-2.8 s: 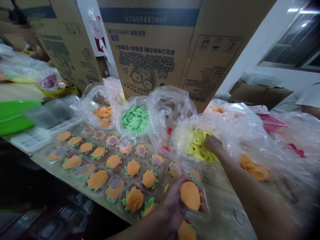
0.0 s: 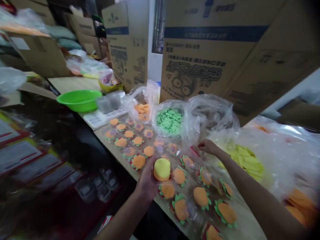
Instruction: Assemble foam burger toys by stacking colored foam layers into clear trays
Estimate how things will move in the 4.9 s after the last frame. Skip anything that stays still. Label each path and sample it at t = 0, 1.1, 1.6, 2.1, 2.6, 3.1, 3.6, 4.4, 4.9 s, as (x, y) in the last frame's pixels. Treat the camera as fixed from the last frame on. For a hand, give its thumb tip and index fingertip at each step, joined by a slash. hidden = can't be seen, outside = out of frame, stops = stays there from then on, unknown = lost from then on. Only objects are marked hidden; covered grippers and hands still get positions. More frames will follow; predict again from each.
clear tray with orange foam bun base: (162, 173) (166, 174) (154, 171) (139, 164) (133, 156) (138, 153) (136, 156) (126, 155) (120, 146)
red foam tomato slice: (195, 150) (198, 147) (154, 168) (138, 162) (133, 153) (138, 152) (136, 154) hidden hidden
green foam lettuce leaf: hidden hidden hidden hidden hidden (169, 123) (144, 144) (125, 151) (119, 145)
left hand: (158, 156)/(164, 159) (160, 156)/(170, 161) (144, 154)/(153, 156) (129, 149)/(138, 150) (127, 144)/(133, 145) (131, 142)/(137, 142) (127, 144)/(135, 143) (120, 144)/(127, 143) (112, 138)/(119, 138)
right hand: (198, 147)/(203, 149) (198, 141)/(196, 140) (154, 159)/(152, 158) (144, 160)/(137, 157) (164, 125)/(165, 125) (170, 119)/(172, 121) (145, 136)/(146, 136) (122, 157)/(121, 148) (139, 111)/(141, 113)

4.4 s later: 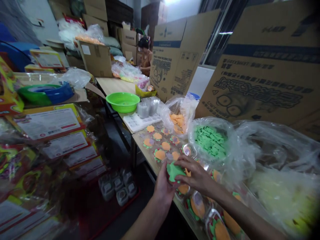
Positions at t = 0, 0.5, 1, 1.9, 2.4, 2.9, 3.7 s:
clear tray with orange foam bun base: (175, 176) (164, 161) (168, 157) outside outside outside outside
green foam lettuce leaf: (175, 172) (163, 161) (168, 158) outside outside outside hidden
orange foam top bun: hidden (178, 127) (180, 123) outside hidden outside outside
left hand: (168, 161)/(176, 161) (156, 150)/(161, 151) (161, 145)/(166, 146) (223, 222)/(244, 230) outside outside outside
right hand: (176, 180)/(173, 167) (175, 123)/(175, 125) (179, 121)/(182, 123) outside outside outside outside

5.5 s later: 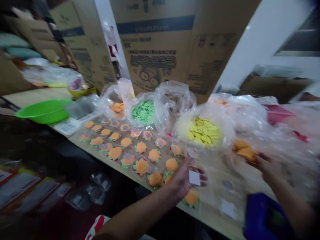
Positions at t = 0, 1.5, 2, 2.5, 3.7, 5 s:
clear plastic tray: (194, 177) (180, 181) (150, 182) (118, 184) (168, 167) (143, 157)
orange foam bottom bun: (251, 155) (179, 180) (149, 182) (118, 183) (166, 172) (142, 163)
yellow foam cheese slice: hidden hidden hidden hidden (168, 164) (143, 154)
left hand: (189, 157)/(201, 167) (178, 158)/(187, 165) unknown
right hand: (249, 152)/(252, 153) (193, 188)/(177, 190) unknown

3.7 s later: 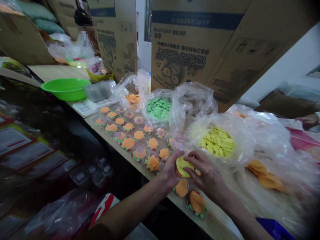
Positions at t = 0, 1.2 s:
clear plastic tray: (183, 169) (159, 153)
orange foam bottom bun: (181, 173) (157, 159)
yellow foam cheese slice: (184, 166) (159, 151)
left hand: (183, 152)/(189, 154) (156, 137)/(162, 139)

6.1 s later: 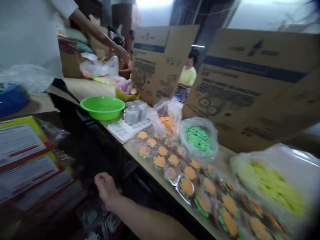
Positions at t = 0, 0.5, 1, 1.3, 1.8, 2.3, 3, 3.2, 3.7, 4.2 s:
clear plastic tray: hidden outside (199, 183) (202, 177) (201, 181) (203, 166) (201, 171) (195, 170) (187, 174) (176, 170)
orange foam bottom bun: hidden hidden (204, 192) (206, 185) (206, 189) (206, 172) (203, 176) (199, 176) hidden hidden
red foam tomato slice: hidden outside (198, 181) (201, 174) (200, 178) (202, 163) (202, 170) (196, 169) (184, 164) (171, 160)
green foam lettuce leaf: hidden hidden hidden hidden hidden (204, 140) (203, 164) (196, 168) (186, 174) (177, 169)
right hand: (93, 176)/(93, 178) (182, 152)/(180, 154) (203, 145)/(206, 147) (205, 146)/(206, 146) (205, 146)/(205, 144) (203, 139)/(205, 140) (211, 165)/(210, 164) (210, 172)/(206, 169) (188, 172)/(180, 167) (186, 169)/(178, 162)

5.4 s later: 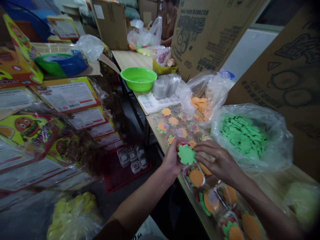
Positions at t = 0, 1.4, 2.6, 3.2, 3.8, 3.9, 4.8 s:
clear plastic tray: (186, 156) (181, 155) (176, 143) (192, 120) (194, 115) (194, 115) (197, 115)
green foam lettuce leaf: (186, 155) (180, 155) (176, 141) (192, 118) (194, 114) (194, 114) (198, 113)
orange foam top bun: hidden hidden (198, 115) (202, 110) (207, 109) stops
left hand: (177, 138)/(186, 141) (175, 137)/(183, 141) (169, 128)/(176, 129) (185, 106)/(195, 110) (188, 104)/(196, 106) unknown
right hand: (196, 155)/(192, 151) (180, 153)/(174, 148) (197, 120)/(196, 116) (205, 109)/(202, 107) (208, 114)/(206, 105) stops

